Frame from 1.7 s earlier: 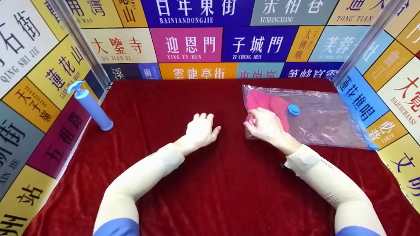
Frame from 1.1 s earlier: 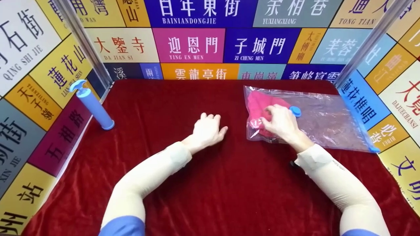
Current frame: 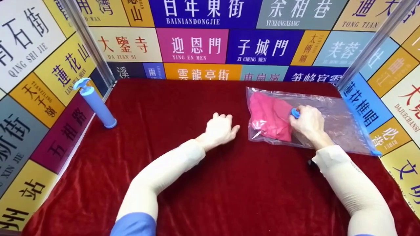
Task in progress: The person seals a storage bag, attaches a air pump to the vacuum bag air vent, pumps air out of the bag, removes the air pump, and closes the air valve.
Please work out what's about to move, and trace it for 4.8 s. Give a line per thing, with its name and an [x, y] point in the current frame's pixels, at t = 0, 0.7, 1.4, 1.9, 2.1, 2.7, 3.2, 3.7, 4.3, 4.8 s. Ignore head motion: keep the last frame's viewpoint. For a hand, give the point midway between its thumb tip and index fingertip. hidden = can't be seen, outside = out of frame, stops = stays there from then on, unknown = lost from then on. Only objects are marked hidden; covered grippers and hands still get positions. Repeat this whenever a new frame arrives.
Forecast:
clear vacuum storage bag with pink cloth inside: [309, 121] [309, 121] [309, 121] [309, 121] [309, 121] [309, 121] [306, 121] [302, 122] [299, 122] [296, 122]
left hand: [237, 121] [246, 123] [250, 127] [252, 129] [252, 129] [253, 129] [250, 128] [247, 128] [244, 127] [241, 127]
right hand: [298, 111] [308, 114] [325, 123] [340, 126] stops

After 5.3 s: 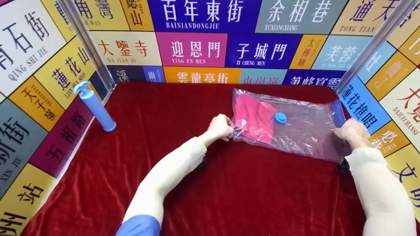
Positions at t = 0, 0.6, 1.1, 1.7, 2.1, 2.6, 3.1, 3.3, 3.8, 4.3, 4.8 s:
clear vacuum storage bag with pink cloth inside: [289, 125] [281, 124] [275, 124] [267, 124] [261, 123] [253, 123] [244, 123] [240, 123] [233, 122] [225, 121] [223, 121]
left hand: [235, 128] [226, 128] [220, 128] [212, 128] [206, 130] [197, 132] [188, 133] [184, 133] [174, 130] [168, 128] [168, 127]
right hand: [343, 128] [338, 122] [329, 119] [318, 119] [311, 119] [303, 117] [295, 117] [293, 117] [286, 119] [280, 122] [277, 120]

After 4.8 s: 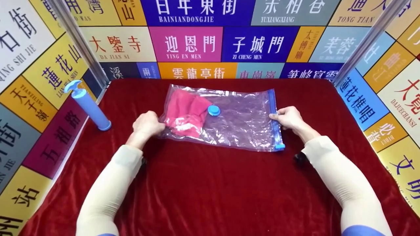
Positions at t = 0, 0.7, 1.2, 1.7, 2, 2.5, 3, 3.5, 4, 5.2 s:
left hand: [164, 124] [214, 125] [248, 135] [266, 135] [266, 130] [263, 126] stops
right hand: [275, 115] [274, 110] [273, 109] [272, 108] [271, 107] [271, 110] [274, 106] [269, 114] [266, 116] [264, 118]

